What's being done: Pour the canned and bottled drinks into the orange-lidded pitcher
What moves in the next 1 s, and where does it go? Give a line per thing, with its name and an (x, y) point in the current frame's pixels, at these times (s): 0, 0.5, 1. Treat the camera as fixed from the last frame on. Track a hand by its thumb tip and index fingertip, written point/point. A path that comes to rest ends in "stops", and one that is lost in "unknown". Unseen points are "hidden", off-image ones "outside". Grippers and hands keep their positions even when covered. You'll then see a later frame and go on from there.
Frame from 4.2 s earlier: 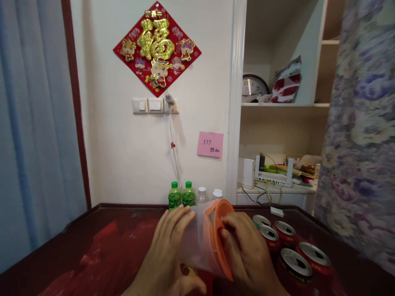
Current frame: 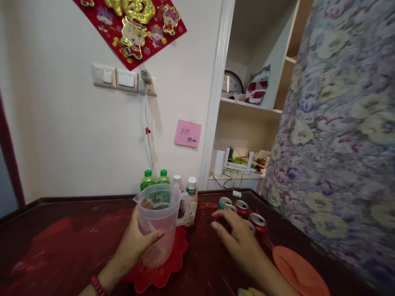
clear plastic pitcher: (158, 225) (159, 224) (173, 220)
left hand: (164, 226)/(148, 198) (162, 229)/(138, 195) unknown
right hand: (215, 224)/(211, 221) (219, 237)/(214, 235) (247, 231)/(240, 225)

